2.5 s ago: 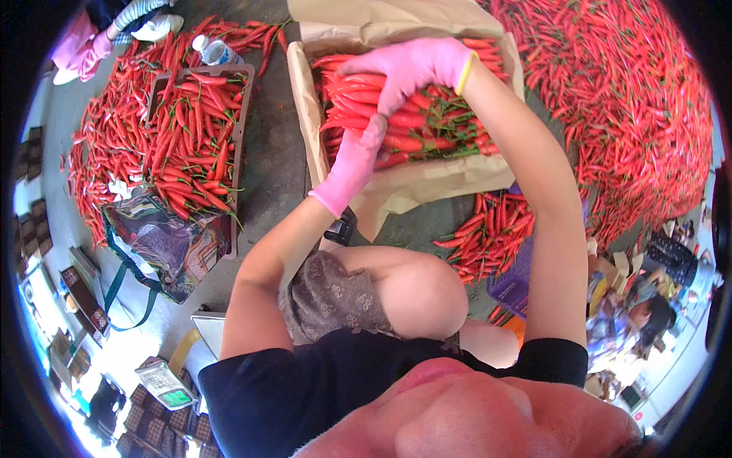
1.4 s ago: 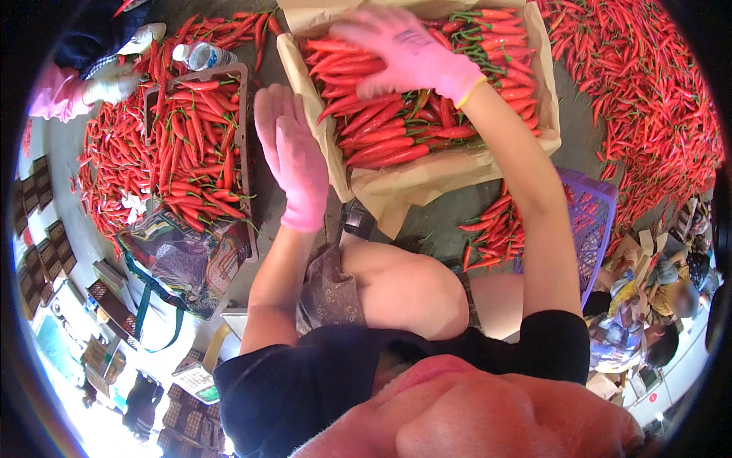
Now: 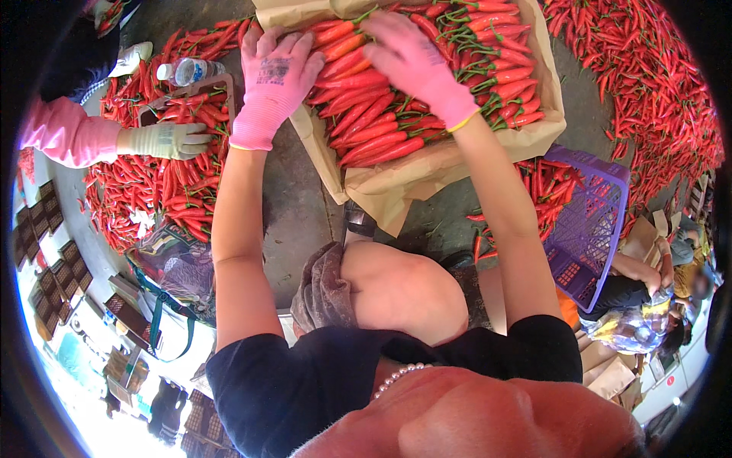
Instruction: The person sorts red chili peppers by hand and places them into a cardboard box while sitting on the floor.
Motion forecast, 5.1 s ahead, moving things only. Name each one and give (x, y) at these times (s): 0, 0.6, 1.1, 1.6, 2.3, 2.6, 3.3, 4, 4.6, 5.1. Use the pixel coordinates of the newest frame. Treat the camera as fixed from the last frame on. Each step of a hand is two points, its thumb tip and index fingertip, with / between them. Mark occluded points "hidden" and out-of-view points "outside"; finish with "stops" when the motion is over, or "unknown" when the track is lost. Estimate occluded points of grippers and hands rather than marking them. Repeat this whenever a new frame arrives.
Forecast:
left hand: (309, 55)/(305, 32) (323, 84)/(320, 70) (310, 59)/(304, 51) (319, 72)/(317, 61) (342, 127)/(344, 108) (347, 127)/(348, 105) (409, 218)/(425, 192) (465, 237)/(476, 233) (474, 230)/(477, 222) (485, 233)/(489, 221)
right hand: (372, 43)/(374, 22) (339, 14)/(340, 7) (368, 10)/outside (361, 52)/(362, 42) (410, 47)/(409, 22) (401, 77)/(393, 59) (490, 128)/(496, 98) (479, 252)/(483, 241) (499, 236)/(497, 233) (499, 256)/(506, 249)

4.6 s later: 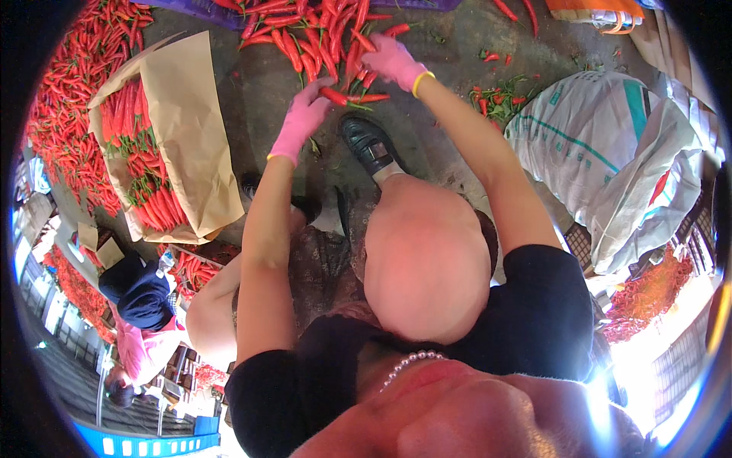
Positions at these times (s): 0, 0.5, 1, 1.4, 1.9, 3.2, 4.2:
bunch of red chili peppers: hidden (401, 55) (423, 74) (388, 82) (421, 57) (368, 42) (365, 105)
left hand: (327, 97)/(330, 85) (343, 80)/(339, 67) (347, 79)/(355, 67) (351, 87)/(360, 77) (350, 91)/(345, 76) (377, 116)/(378, 93) (361, 61)/(360, 58)
right hand: (366, 56)/(369, 54) (399, 64)/(399, 47) (417, 89)/(416, 75) (391, 99)/(385, 88) (423, 70)/(421, 49) (384, 46)/(375, 31) (372, 99)/(362, 92)

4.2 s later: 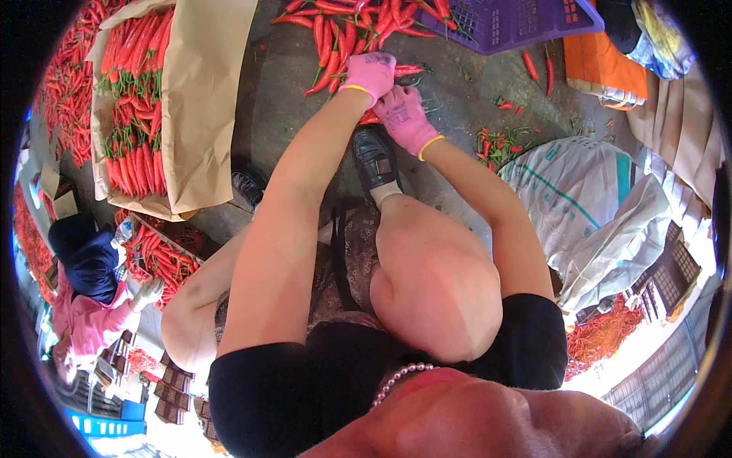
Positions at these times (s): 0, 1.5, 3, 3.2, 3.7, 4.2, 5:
bunch of red chili peppers: (375, 112) (291, 62) (341, 107) (328, 100) (281, 99) (311, 92) (350, 105)
left hand: (384, 68)/(382, 65) (283, 57)/(284, 50) (327, 106)/(314, 93) (318, 95)/(310, 82) (283, 98)/(280, 84) (310, 92)/(314, 78) (349, 100)/(349, 84)
right hand: (384, 108)/(376, 99) (299, 54)/(297, 39) (341, 115)/(333, 95) (324, 103)/(316, 84) (284, 101)/(288, 87) (318, 98)/(321, 86) (355, 103)/(349, 79)

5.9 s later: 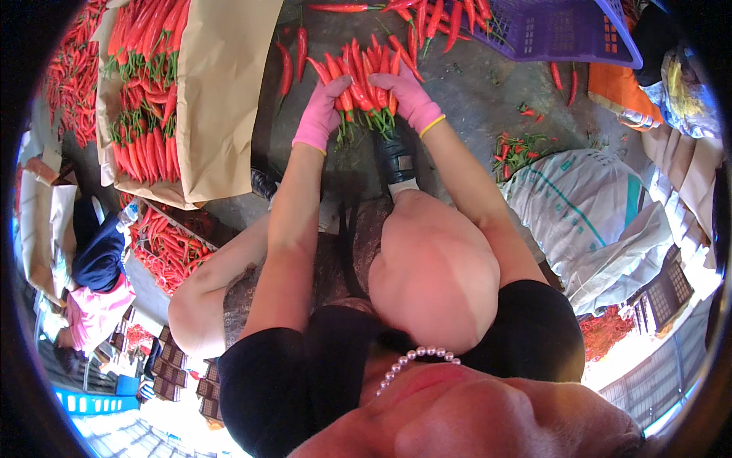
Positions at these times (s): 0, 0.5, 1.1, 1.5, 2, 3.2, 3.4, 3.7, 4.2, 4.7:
bunch of red chili peppers: (364, 82) (377, 92) (362, 187) (370, 174) (124, 134) (118, 108) (111, 117) (139, 97) stops
small handful of red chili peppers: hidden hidden hidden hidden hidden hidden hidden hidden (245, 78) (291, 67)
left hand: (354, 78)/(348, 59) (371, 90)/(378, 72) (359, 159)/(377, 176) (368, 157)/(382, 165) (108, 100)/(127, 82) (118, 113)/(93, 110) (107, 129)/(107, 127) (109, 133)/(108, 133) (239, 124)/(229, 93) (282, 74)/(294, 62)
right hand: (370, 80)/(375, 50) (377, 81)/(375, 62) (363, 161)/(352, 176) (370, 161)/(362, 163) (111, 111)/(109, 109) (134, 87)/(134, 85) (121, 112)/(117, 103) (119, 86)/(114, 87) (297, 9)/(307, 1) (390, 90)/(396, 84)

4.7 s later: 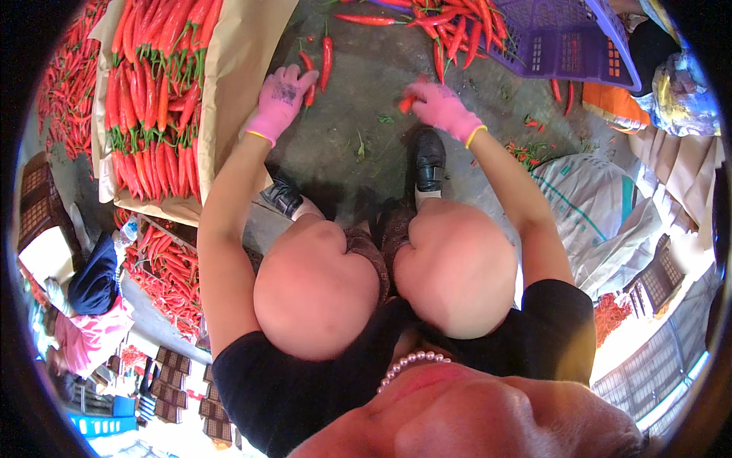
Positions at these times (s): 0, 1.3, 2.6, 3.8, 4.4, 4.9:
bunch of red chili peppers: (408, 101) (469, 47) (460, 82) (469, 50) (453, 51) (393, 62)
small handful of red chili peppers: (309, 78) (313, 82) (339, 90) (283, 142) (394, 56) (355, 14)
left hand: (300, 85)/(312, 74) (317, 96)/(321, 83) (356, 101)/(360, 85) (299, 149)/(300, 126) (388, 62)/(396, 47) (367, 21)/(350, 16)
right hand: (409, 105)/(412, 99) (452, 53)/(453, 46) (454, 97)/(456, 95) (461, 61)/(464, 51) (464, 51)/(458, 38) (409, 62)/(399, 45)

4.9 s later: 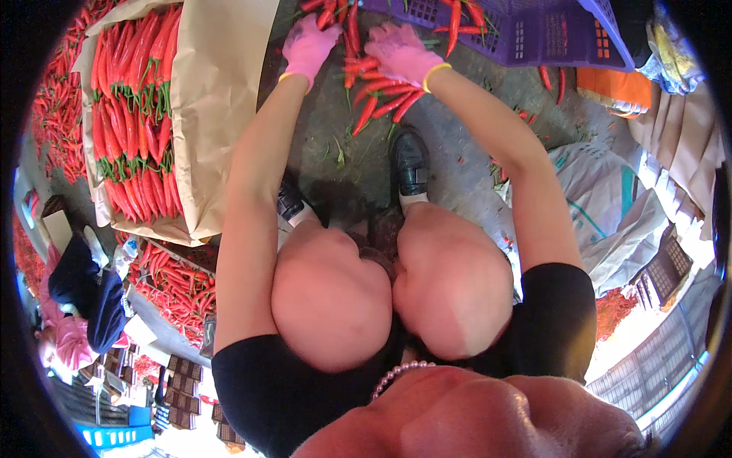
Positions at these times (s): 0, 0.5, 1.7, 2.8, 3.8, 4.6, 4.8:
bunch of red chili peppers: (366, 65) (391, 81) (374, 38) (412, 94) (442, 137) (393, 84) (372, 72)
small handful of red chili peppers: (325, 19) (290, 66) (299, 75) (362, 136) (414, 128) hidden hidden
left hand: (336, 26)/(320, 22) (310, 73)/(303, 63) (313, 92)/(285, 57) (356, 128)/(368, 124) (427, 147)/(424, 129) (392, 82)/(383, 59) (373, 72)/(360, 53)
right hand: (383, 63)/(371, 47) (410, 94)/(390, 76) (370, 49)/(369, 23) (417, 107)/(418, 95) (432, 152)/(439, 123) (403, 90)/(400, 85) (382, 79)/(382, 73)

